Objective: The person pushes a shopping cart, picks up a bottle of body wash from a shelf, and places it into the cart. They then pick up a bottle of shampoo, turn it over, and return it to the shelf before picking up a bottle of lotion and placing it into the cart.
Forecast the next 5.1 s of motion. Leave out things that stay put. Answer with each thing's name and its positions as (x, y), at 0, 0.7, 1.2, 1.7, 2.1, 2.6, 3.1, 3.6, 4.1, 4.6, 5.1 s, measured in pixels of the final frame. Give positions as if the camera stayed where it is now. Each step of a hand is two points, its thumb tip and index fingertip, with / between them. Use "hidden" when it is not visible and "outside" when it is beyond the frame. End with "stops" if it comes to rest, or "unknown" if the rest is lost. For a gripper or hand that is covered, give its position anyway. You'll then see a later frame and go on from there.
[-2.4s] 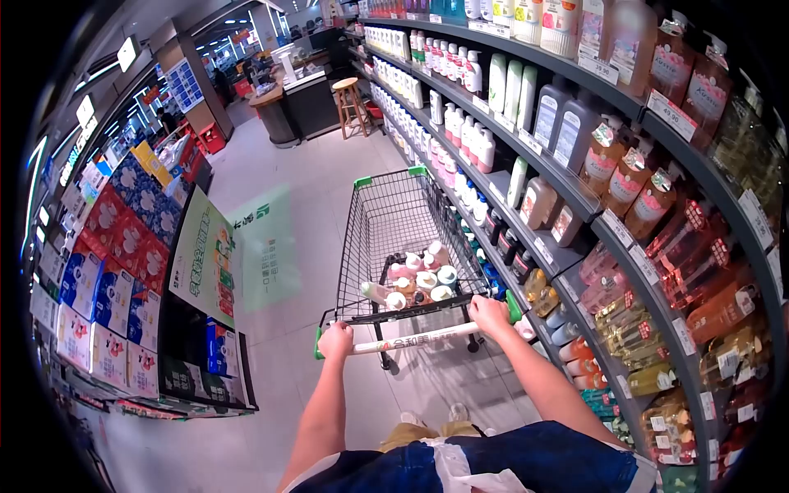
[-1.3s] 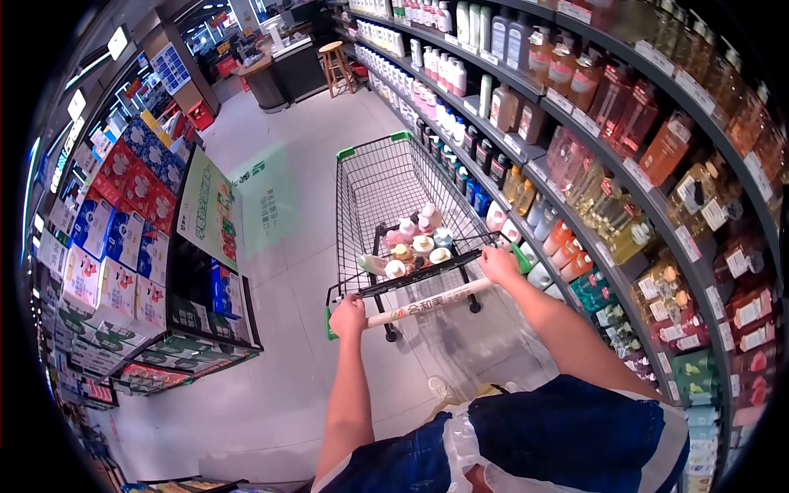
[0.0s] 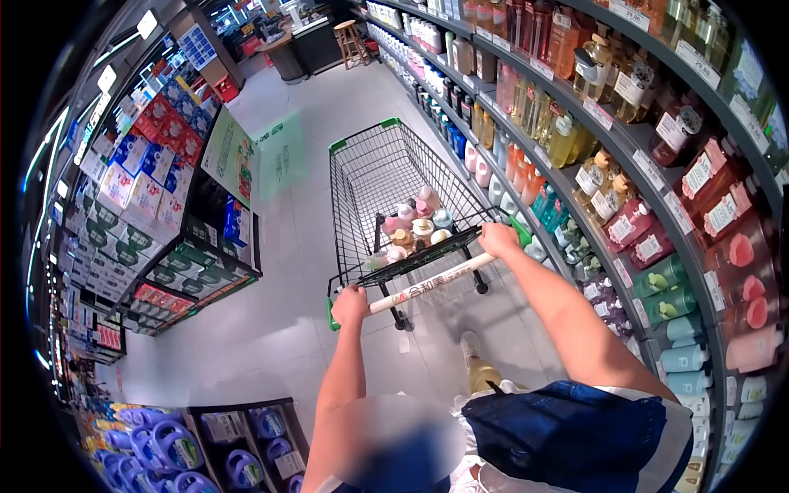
black wire shopping cart with green trim: (397, 212) (407, 351) (497, 392) (527, 425) (503, 441) (494, 432) (496, 421) (490, 423) (503, 398) (509, 373) (470, 374)
left hand: (359, 289)/(358, 291) (396, 374)/(396, 376) (434, 415)/(430, 411) (450, 433)/(447, 430) (449, 432)/(446, 429) (410, 421)/(410, 417) (408, 422)/(406, 417) (408, 422)/(408, 418) (407, 416)/(406, 412) (408, 415)/(407, 409) (412, 380)/(412, 370)
right hand: (483, 237)/(485, 236) (530, 316)/(533, 313) (567, 345)/(568, 343) (585, 361)/(585, 358) (587, 361)/(588, 360) (560, 384)/(561, 384) (556, 374)/(557, 373) (559, 371)/(560, 371) (558, 367)/(559, 367) stops

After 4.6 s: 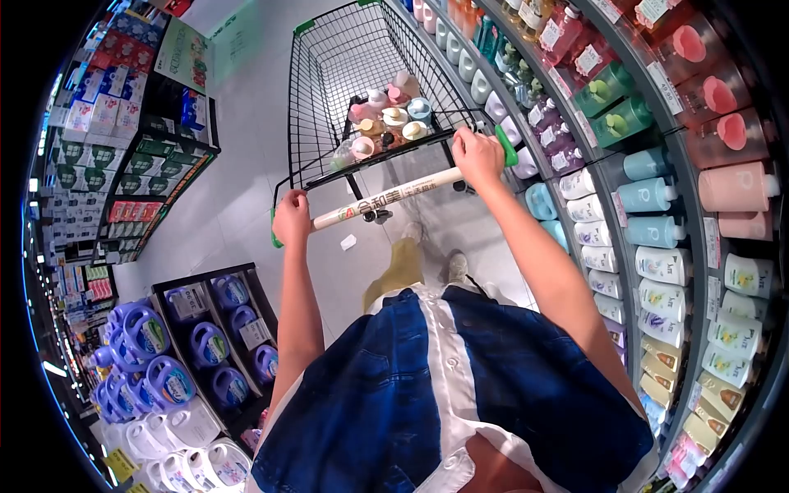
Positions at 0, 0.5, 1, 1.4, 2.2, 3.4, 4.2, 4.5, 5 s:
black wire shopping cart with green trim: (370, 104) (317, 89) (325, 74) (336, 66) (361, 46) (395, 38) (365, 89) stops
orange pump bottle with dark blue label and lilac bow: (388, 141) (388, 141) (388, 141) (392, 134) (395, 131) (386, 130) (327, 62) (380, 47) (470, 75)
left hand: (300, 196)/(302, 194) (304, 158)/(308, 151) (360, 143)/(362, 136) (391, 133)/(386, 124) (396, 134)/(388, 129) (385, 132)/(381, 116) (303, 38)/(300, 24) outside outside
right hand: (458, 137)/(460, 139) (459, 140)/(463, 142) (464, 140)/(466, 142) (465, 139)/(465, 139) (466, 131)/(465, 130) (470, 134)/(474, 137) (467, 109)/(465, 106) (453, 72)/(414, 72) (517, 148)/(478, 105)

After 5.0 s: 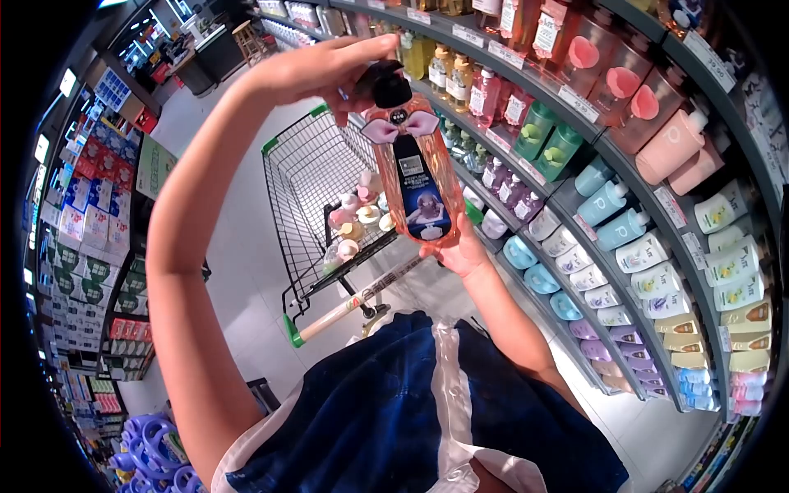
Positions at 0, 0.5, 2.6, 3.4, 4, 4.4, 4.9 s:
black wire shopping cart with green trim: (339, 210) (339, 210) (339, 210) (349, 174) (342, 176) stops
orange pump bottle with dark blue label and lilac bow: (414, 170) (463, 171) hidden hidden hidden hidden hidden
left hand: (393, 41)/(392, 70) (455, 193)/(452, 154) (365, 280)/(361, 252) (369, 276)/(365, 254) (368, 275)/(365, 258) stops
right hand: (464, 213)/(429, 189) (511, 213)/(472, 186) unknown

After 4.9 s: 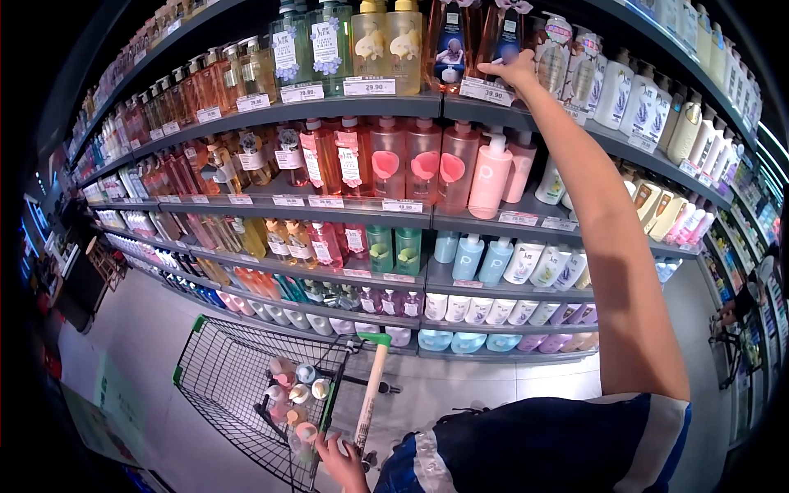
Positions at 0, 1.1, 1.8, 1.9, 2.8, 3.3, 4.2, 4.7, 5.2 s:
black wire shopping cart with green trim: (271, 388) (281, 385) (302, 384) (302, 384) (306, 383) (309, 387) (315, 386) (294, 393) (268, 402)
orange pump bottle with dark blue label and lilac bow: (505, 42) (494, 61) hidden hidden hidden hidden hidden hidden hidden
left hand: (348, 445)/(336, 435) (346, 445)/(340, 436) (359, 459)/(352, 459) (358, 459)/(350, 458) (356, 461)/(347, 459) (354, 460)/(346, 458) (358, 457)/(350, 454) (353, 454)/(344, 448) (344, 452)/(335, 443)
right hand: (478, 67)/(524, 54) (521, 417)/(518, 408) (540, 440)/(543, 439) (551, 441)/(554, 440) (533, 447)/(536, 449) (531, 413)/(531, 415) (477, 355)/(475, 355) (358, 335)/(358, 322) (355, 328)/(362, 320)

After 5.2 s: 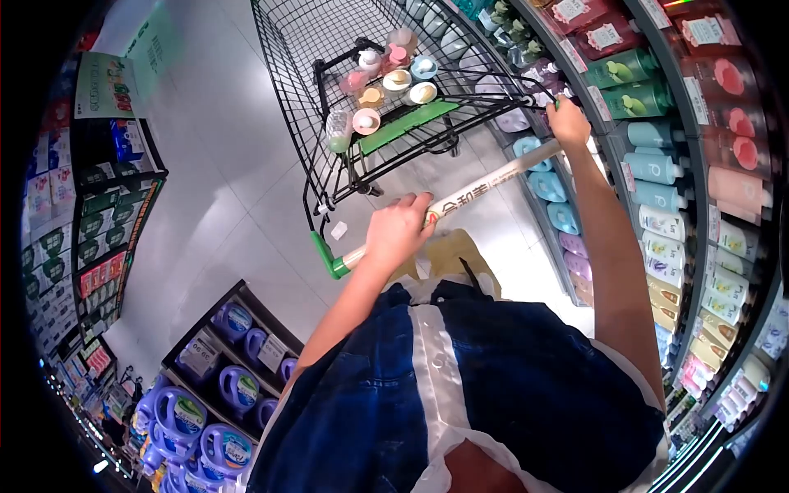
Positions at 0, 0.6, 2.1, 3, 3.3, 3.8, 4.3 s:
black wire shopping cart with green trim: (376, 86) (364, 84) (374, 97) (460, 76) (479, 80) stops
left hand: (429, 220)/(428, 202) (429, 216)/(431, 198) (434, 215)/(438, 192) (384, 238)/(383, 224) (377, 232)/(375, 220) (378, 225)/(373, 218) (372, 222)/(368, 215)

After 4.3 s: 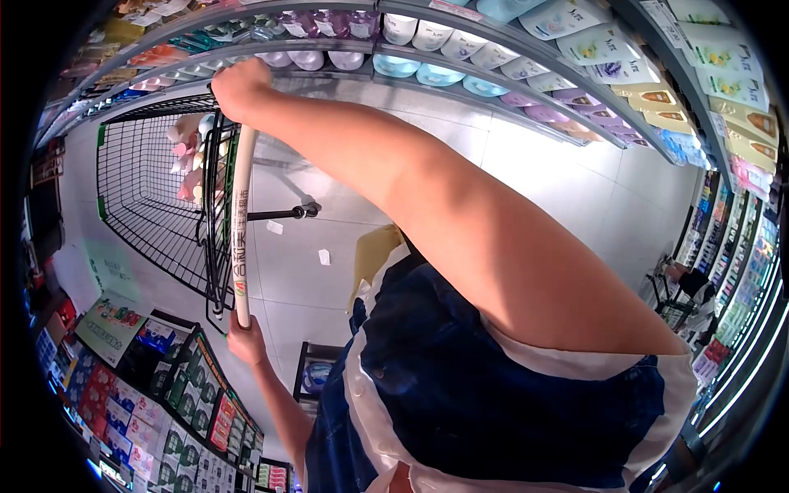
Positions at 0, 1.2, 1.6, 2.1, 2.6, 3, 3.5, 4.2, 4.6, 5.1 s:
black wire shopping cart with green trim: (179, 187) (176, 204) (177, 203) (177, 201) (173, 200) (163, 201) (149, 209) (149, 212) (152, 210) (148, 216)
left hand: (247, 317)/(242, 316) (246, 321)/(240, 320) (243, 322)/(236, 321) (239, 323)/(234, 324) (238, 323)/(232, 324) (236, 323)/(230, 324) (230, 319)/(225, 317) (231, 318)/(224, 314) unknown
right hand: (233, 97)/(233, 94) (234, 104)/(232, 102) (233, 109)/(232, 105) (230, 111)/(231, 106) (232, 110)/(232, 104) (230, 112)/(230, 105) (219, 105)/(226, 96) (217, 99)/(223, 93) stops

